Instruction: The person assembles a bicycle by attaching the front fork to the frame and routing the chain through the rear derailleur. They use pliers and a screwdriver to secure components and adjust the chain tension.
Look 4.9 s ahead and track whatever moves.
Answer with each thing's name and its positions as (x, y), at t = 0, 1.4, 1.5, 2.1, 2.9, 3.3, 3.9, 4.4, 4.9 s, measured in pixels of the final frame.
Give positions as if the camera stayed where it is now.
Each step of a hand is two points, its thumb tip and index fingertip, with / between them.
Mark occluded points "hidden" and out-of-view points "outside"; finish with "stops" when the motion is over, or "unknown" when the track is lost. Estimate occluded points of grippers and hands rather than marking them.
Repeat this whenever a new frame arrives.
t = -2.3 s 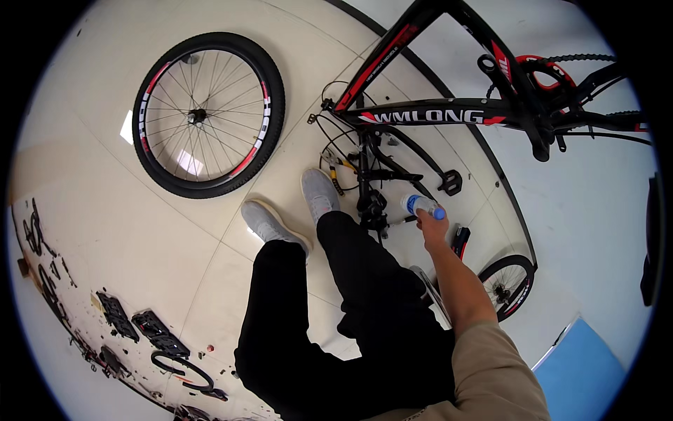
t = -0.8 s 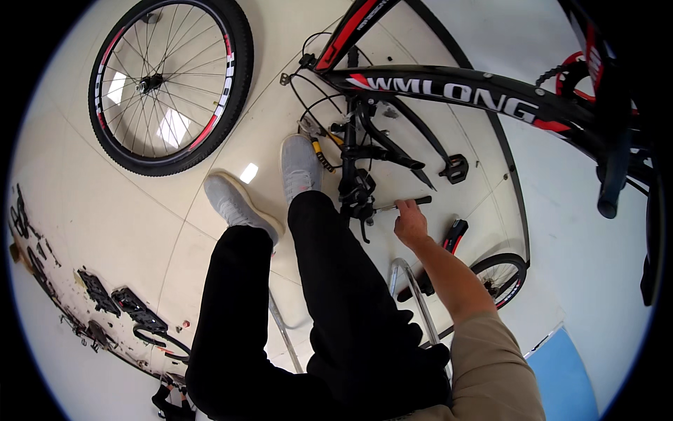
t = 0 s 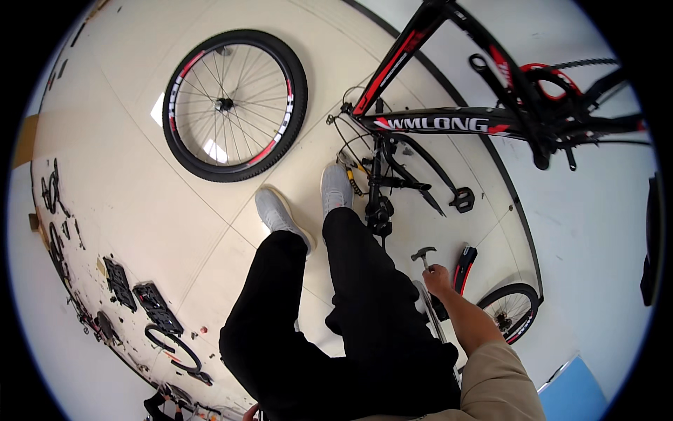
claw hammer with black grip: (427, 268) (458, 305) (458, 304) (450, 311) (484, 397) outside outside outside outside
right hand: (424, 272)/(426, 274) (453, 304)/(453, 303) (452, 305)/(452, 305) (446, 310)/(446, 309) (464, 380)/(467, 361) outside/(297, 417) (312, 416)/(301, 418) outside/(307, 418) (319, 413)/(312, 408)

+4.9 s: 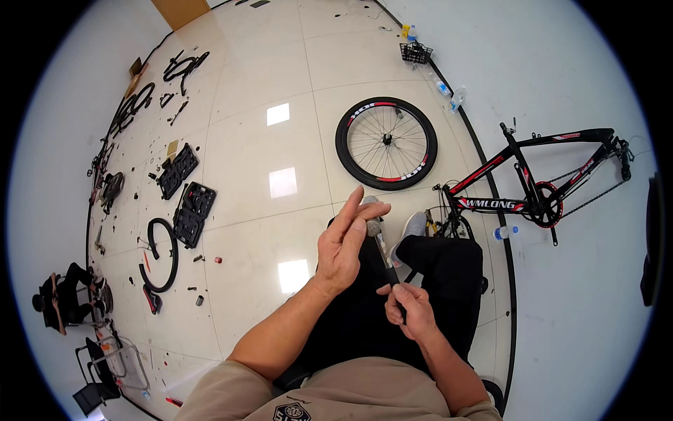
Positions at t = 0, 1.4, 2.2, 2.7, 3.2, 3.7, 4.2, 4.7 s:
claw hammer with black grip: (387, 264) (376, 254) (457, 339) (547, 259) (546, 237) (530, 229) (529, 242) (457, 339)
left hand: (361, 223)/(360, 186) (343, 208)/(340, 184) (374, 236)/(372, 222) (377, 254)/(377, 234) (379, 259)/(381, 239) (379, 260)/(381, 241) (382, 260)/(385, 240) (374, 251)/(375, 233)
right hand: (397, 287)/(381, 293) (384, 284)/(372, 289) (472, 320)/(474, 321) (529, 266)/(527, 266) (531, 248)/(530, 248) (522, 242)/(521, 244) (518, 257)/(513, 260) (458, 345)/(456, 348)

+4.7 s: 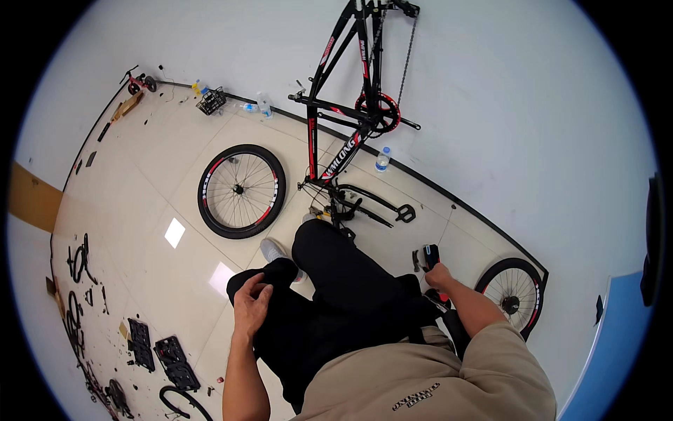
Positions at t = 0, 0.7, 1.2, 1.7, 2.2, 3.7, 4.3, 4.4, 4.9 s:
claw hammer with black grip: (425, 270) (430, 301) hidden hidden hidden (444, 246) (389, 128) (382, 138) (395, 132)
left hand: (269, 288)/(261, 274) (253, 278)/(248, 271) (259, 278)/(255, 270) (274, 280)/(267, 269) (279, 282)/(271, 269) (278, 286)/(271, 273) stops
right hand: (430, 274)/(432, 277) (420, 305)/(428, 307) (438, 297)/(443, 297) (451, 298)/(457, 299) (453, 299)/(459, 300) (445, 252)/(446, 258) (390, 147)/(387, 154) (386, 152)/(384, 159) (393, 151)/(391, 157)

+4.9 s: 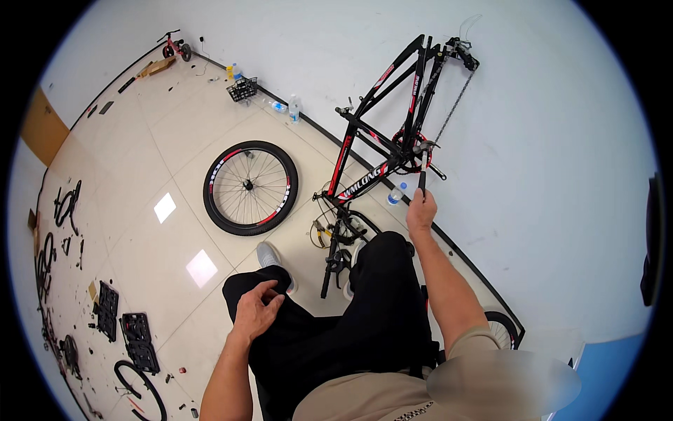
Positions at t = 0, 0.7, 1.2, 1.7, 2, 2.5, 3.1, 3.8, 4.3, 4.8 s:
claw hammer with black grip: (423, 173) (407, 178) (389, 191) (366, 191) (387, 190) (386, 191) (382, 202) (378, 192) stops
left hand: (280, 298)/(275, 283) (280, 298)/(275, 283) (280, 298)/(274, 283) (242, 276)/(246, 271) (237, 274)/(241, 270) (225, 277)/(232, 268) stops
right hand: (417, 190)/(412, 195) (407, 191)/(404, 198) (387, 208)/(384, 211) (370, 210)/(370, 212) (383, 205)/(376, 209) (384, 198)/(380, 201) (382, 204)/(377, 204) (369, 197)/(371, 204) stops

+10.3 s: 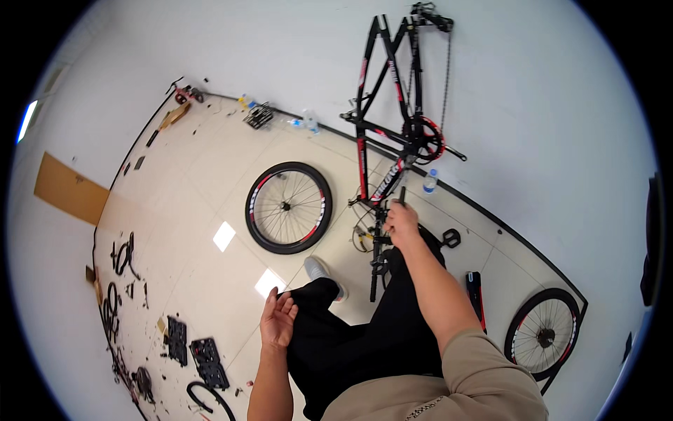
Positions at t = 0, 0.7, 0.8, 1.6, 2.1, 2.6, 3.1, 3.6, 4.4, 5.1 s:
claw hammer with black grip: (403, 193) (411, 192) (422, 192) (420, 189) (408, 190) (376, 235) (376, 239) (373, 239) (375, 239) (461, 292)
left hand: (272, 297)/(278, 288) (271, 296)/(276, 287) (271, 296)/(276, 287) (272, 295)/(277, 285) (271, 295)/(277, 286) (272, 294)/(277, 285) (271, 294)/(277, 285) (273, 294)/(278, 285) (275, 293)/(281, 283) (295, 287)/(292, 279)
right hand: (391, 203)/(394, 204) (400, 201)/(399, 205) (408, 198)/(407, 201) (408, 197)/(410, 196) (396, 201)/(398, 199) (367, 241)/(369, 244) (365, 249)/(365, 251) (368, 250)/(368, 251) (369, 250)/(370, 252) (458, 295)/(459, 299)

